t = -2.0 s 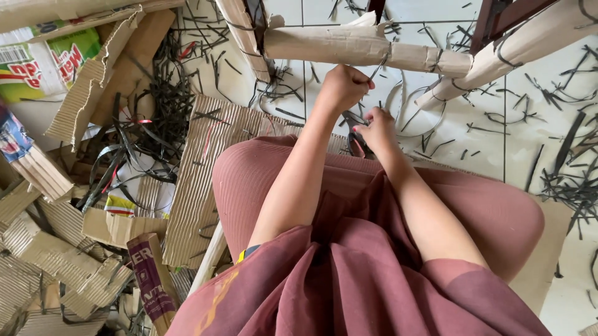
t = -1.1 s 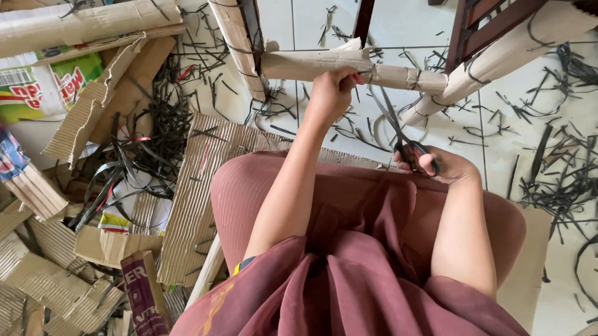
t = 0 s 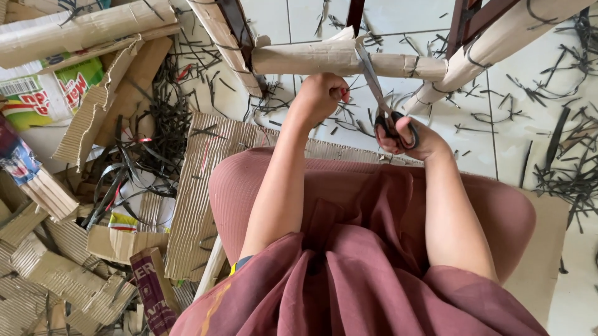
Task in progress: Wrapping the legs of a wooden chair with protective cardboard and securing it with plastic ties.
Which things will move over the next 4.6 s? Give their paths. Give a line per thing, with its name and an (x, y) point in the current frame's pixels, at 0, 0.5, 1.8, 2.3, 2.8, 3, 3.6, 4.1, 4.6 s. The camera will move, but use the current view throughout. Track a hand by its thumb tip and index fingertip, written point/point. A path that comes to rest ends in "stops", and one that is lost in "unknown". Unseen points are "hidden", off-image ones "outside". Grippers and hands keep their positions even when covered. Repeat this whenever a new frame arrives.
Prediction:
black and red scissors: (385, 109) (367, 132) stops
black plastic tie: hidden hidden (348, 93) (317, 55) (311, 63) (319, 93) (329, 85) (331, 78) (322, 93)
left hand: (339, 92)/(347, 97) (314, 125)/(320, 110) (338, 106)/(338, 114) (318, 85)/(323, 94) (321, 79)/(322, 87) (330, 115)/(319, 110) (339, 82)/(337, 75) (334, 89)/(336, 85) (327, 103)/(322, 93)
right hand: (406, 119)/(380, 133) (364, 147)/(374, 153) (358, 106)/(357, 103) (315, 31)/(317, 30) (304, 61)/(308, 52) (314, 76)/(315, 50) (301, 78)/(302, 42) (315, 61)/(314, 39) (313, 78)/(320, 55)

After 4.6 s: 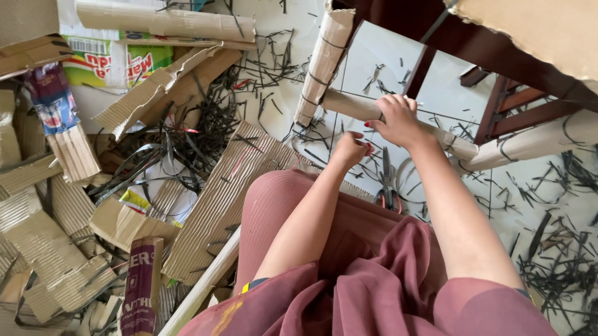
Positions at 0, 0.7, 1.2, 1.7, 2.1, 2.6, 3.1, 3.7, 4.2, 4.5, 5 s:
black plastic tie: (366, 138) (366, 130) (371, 130) (378, 123) (387, 113) (389, 111) (389, 112) (388, 114) (386, 114) (385, 118) (391, 116)
left hand: (368, 148)/(364, 138) (362, 140)/(364, 142) (365, 139)/(362, 140) (379, 145)/(381, 150) (381, 118)/(391, 119) (381, 121)/(380, 85) (378, 117)/(367, 77) (384, 124)/(359, 79) (373, 125)/(350, 80) (381, 130)/(380, 100) (387, 129)/(386, 127)
right hand: (365, 123)/(375, 108) (358, 127)/(376, 104) (379, 123)/(378, 112) (385, 120)/(383, 119) (390, 127)/(390, 127) (390, 117)/(390, 120) (395, 121)/(394, 122) (391, 116)/(389, 116) (379, 124)/(379, 124) (392, 123)/(389, 126) (397, 127)/(392, 125)

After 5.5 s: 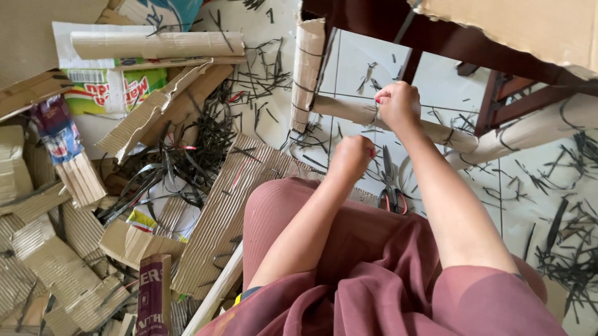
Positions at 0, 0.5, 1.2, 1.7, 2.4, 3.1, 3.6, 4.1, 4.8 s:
left hand: (369, 155)/(375, 154) (368, 123)/(359, 100) (374, 110)/(374, 108) (373, 108)/(374, 107) (374, 109)/(371, 109) (372, 111)/(374, 106) (370, 109)/(371, 107) (370, 114)/(375, 111) (362, 127)/(360, 126)
right hand: (381, 98)/(376, 99) (374, 95)/(373, 93) (376, 124)/(376, 125) (378, 125)/(381, 126) (383, 106)/(385, 106) (379, 108)/(376, 106) (375, 111)/(372, 109) (379, 114)/(374, 115) (387, 104)/(386, 105)

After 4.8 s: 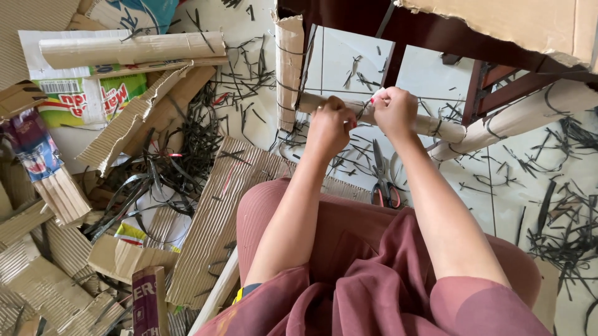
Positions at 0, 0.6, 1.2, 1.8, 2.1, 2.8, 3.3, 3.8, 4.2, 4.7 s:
black and red scissors: (382, 177) (382, 177) (382, 177) (382, 177) (384, 179) (388, 172) (372, 174) (360, 149) (367, 157) (375, 168)
black plastic tie: (363, 109) (362, 114) (364, 114) (364, 114) (363, 115) (362, 112) (357, 109) (352, 110) (354, 112) (353, 118)
left hand: (352, 124)/(351, 124) (354, 149)/(354, 156) (355, 165)/(341, 139) (353, 126)/(365, 100) (368, 117)/(372, 107) (376, 111)/(370, 108) (357, 108)/(354, 107) (347, 109)/(351, 110) (353, 115)/(352, 115) (351, 123)/(349, 125)
right hand: (377, 99)/(375, 100) (371, 95)/(373, 98) (367, 149)/(367, 149) (381, 203)/(397, 199) (382, 206)/(394, 198) (382, 189)/(390, 183) (380, 197)/(357, 189) (381, 158)/(348, 172) (377, 162)/(360, 181) (390, 172)/(380, 203)

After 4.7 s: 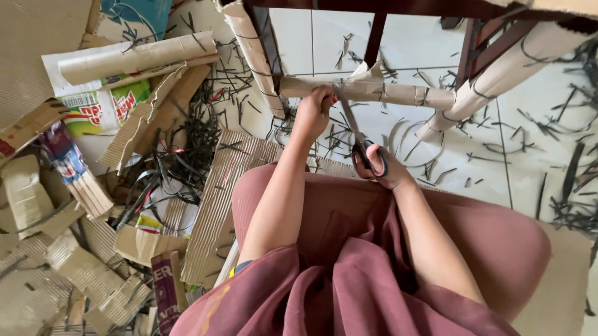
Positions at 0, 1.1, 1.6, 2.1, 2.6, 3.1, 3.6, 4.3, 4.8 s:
black and red scissors: (359, 137) (356, 157) stops
black plastic tie: hidden hidden (388, 123) (306, 79) (290, 94) (295, 100) (297, 96) (294, 97) (290, 88)
left hand: (334, 95)/(332, 97) (362, 158)/(362, 140) (382, 149)/(381, 135) (294, 110)/(305, 111) (287, 104)/(291, 105) (291, 110)/(292, 105) (302, 109)/(289, 102) (289, 118)/(301, 119) (286, 90)/(289, 86)
right hand: (370, 138)/(367, 172) (394, 150)/(395, 148) (392, 138)/(389, 140) (311, 67)/(310, 69) (292, 76)/(293, 79) (295, 81)/(291, 79) (294, 98)/(307, 96) (293, 94)/(295, 81) (292, 94)/(295, 91)

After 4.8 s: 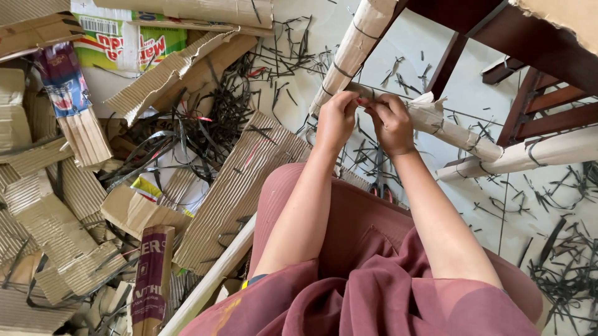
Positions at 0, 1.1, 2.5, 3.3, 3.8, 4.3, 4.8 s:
black plastic tie: (363, 98) (371, 98) (369, 100) (367, 105) (373, 93) stops
left hand: (356, 98)/(361, 95) (366, 109)/(362, 103) (363, 112)/(363, 125) (361, 123)/(363, 108) (374, 96)/(372, 92) (373, 98)/(373, 97) (369, 89)/(369, 83)
right hand: (363, 104)/(367, 102) (374, 92)/(376, 95) (380, 83)/(376, 85) (365, 96)/(363, 93) (375, 88)/(370, 88) (379, 86)/(381, 89) (374, 93)/(378, 90)

